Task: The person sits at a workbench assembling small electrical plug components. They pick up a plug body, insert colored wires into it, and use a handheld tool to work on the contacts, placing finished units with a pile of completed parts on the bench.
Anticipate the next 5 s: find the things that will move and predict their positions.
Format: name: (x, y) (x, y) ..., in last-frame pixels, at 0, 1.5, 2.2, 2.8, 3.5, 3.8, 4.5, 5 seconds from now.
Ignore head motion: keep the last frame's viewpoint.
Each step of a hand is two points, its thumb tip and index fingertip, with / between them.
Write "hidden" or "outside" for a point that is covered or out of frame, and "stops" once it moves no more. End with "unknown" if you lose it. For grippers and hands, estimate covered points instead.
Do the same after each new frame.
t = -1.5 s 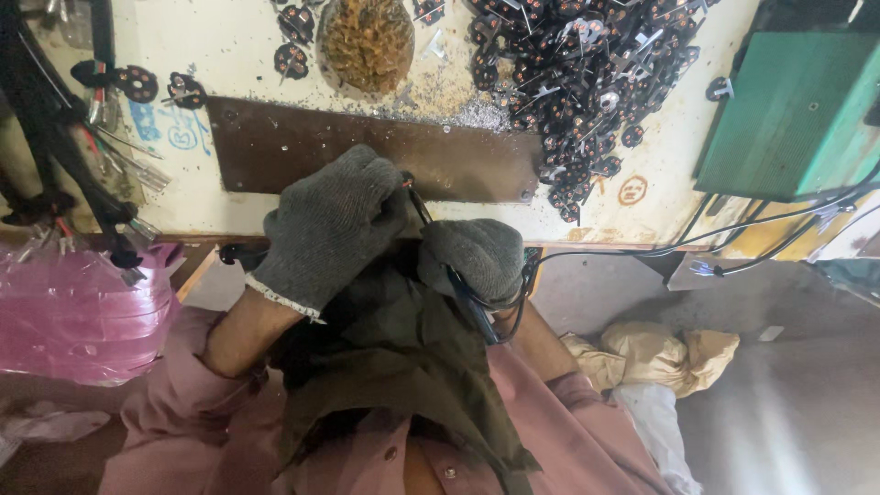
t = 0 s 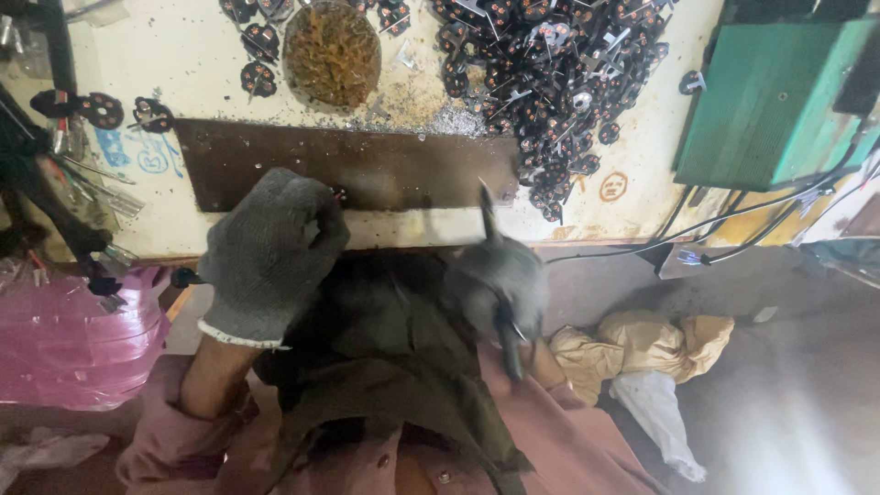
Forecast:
blue-handled soldering iron: (500, 292) (473, 261) (465, 201) (467, 193) (531, 252) (459, 234) (476, 262) (476, 246)
black cable with colored wires: (268, 245) (304, 235) (324, 234) hidden hidden hidden hidden hidden
black cable with colored wires: hidden hidden hidden hidden (312, 254) (318, 250) (335, 260) (319, 271)
round black plug insert: (338, 195) (378, 195) (431, 220) hidden hidden hidden hidden hidden
left hand: (341, 208)/(333, 205) (362, 212)/(363, 208) (349, 215)/(345, 177) outside (350, 234)/(348, 224) (348, 239)/(350, 222) (357, 256)/(354, 231) (355, 264)/(357, 243)
right hand: (431, 231)/(437, 221) (428, 235)/(427, 222) (443, 160)/(430, 138) (439, 163)/(433, 130) (466, 207)/(465, 200) (412, 217)/(407, 200) (395, 241)/(400, 229) (404, 237)/(428, 218)

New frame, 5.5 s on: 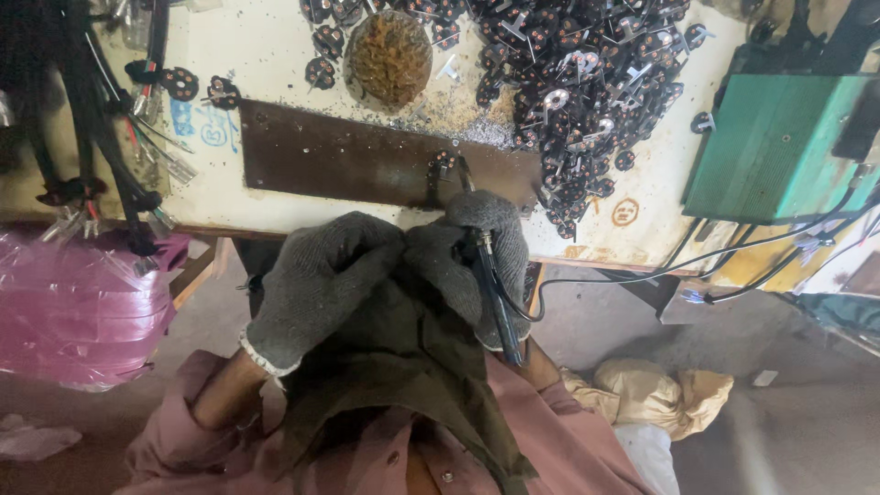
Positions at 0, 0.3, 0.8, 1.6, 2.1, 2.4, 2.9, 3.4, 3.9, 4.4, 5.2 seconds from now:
blue-handled soldering iron: (487, 258) (481, 266) (486, 259) (480, 223) (482, 274) (471, 266) (466, 266) (461, 267) (461, 266) (539, 249) (462, 226)
black cable with colored wires: (346, 258) (347, 261) (353, 261) (322, 207) (321, 227) (324, 227) (327, 228) (325, 225) (326, 222) (318, 227) (326, 230)
round black plug insert: (441, 164) (441, 164) (441, 164) (431, 176) (414, 181) (415, 181) (414, 180) (415, 179) (412, 178) (405, 180) (411, 185)
left hand: (389, 253)/(393, 240) (386, 259)/(391, 246) (394, 255)/(394, 241) (371, 183)/(360, 176) (400, 206)/(393, 196) (403, 205)/(392, 198) (408, 210)/(402, 198) (407, 212)/(404, 196) (405, 204)/(402, 190) (393, 199)/(392, 183) (400, 211)/(391, 193)
right hand: (430, 246)/(458, 206) (430, 260)/(438, 225) (442, 244)/(443, 220) (451, 188)/(467, 156) (456, 248)/(467, 227) (440, 254)/(450, 232) (429, 259)/(444, 232) (427, 259)/(440, 233) (428, 251)/(442, 233) (511, 227)/(510, 209) (439, 194)/(454, 170)

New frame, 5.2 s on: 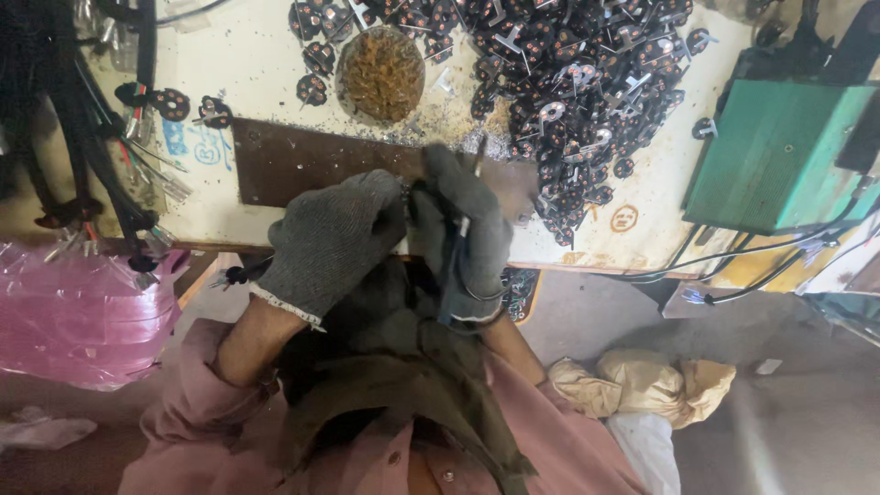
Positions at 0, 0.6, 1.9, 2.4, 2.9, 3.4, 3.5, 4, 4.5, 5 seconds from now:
blue-handled soldering iron: (459, 234) (489, 260) (499, 250) (496, 255) (458, 247) (454, 242) (453, 240) (454, 246) (458, 247) (451, 239)
black cable with colored wires: (323, 239) (344, 248) (354, 237) (300, 181) (335, 250) (321, 241) (321, 239) (332, 240) (328, 237) (330, 228)
round black plug insert: (408, 193) (403, 185) (388, 179) (315, 89) (413, 205) (406, 201) (402, 197) (408, 203) (414, 198) (411, 193)
left hand: (397, 218)/(388, 201) (396, 200)/(382, 201) (399, 222)/(398, 210) (385, 123)/(374, 119) (403, 254)/(411, 237) (397, 248)/(412, 230) (391, 244)/(403, 225) (400, 236)/(397, 225) (384, 224)/(394, 213) (392, 212)/(388, 206)
right hand: (436, 202)/(452, 177) (414, 234)/(423, 214) (437, 233)/(438, 206) (453, 216)/(472, 205) (428, 237)/(434, 202) (439, 215)/(432, 192) (438, 214)/(432, 190) (419, 227)/(427, 195) (418, 223)/(433, 194) (440, 207)/(432, 182)

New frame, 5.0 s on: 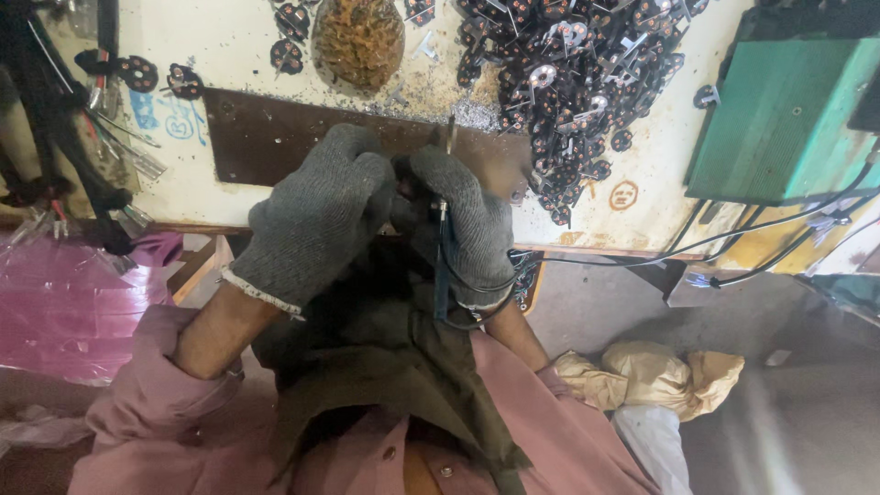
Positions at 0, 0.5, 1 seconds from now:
blue-handled soldering iron: (443, 220) (448, 218) (465, 258)
right hand: (431, 186)/(422, 161) (418, 177)/(432, 142) (443, 251)/(441, 223)

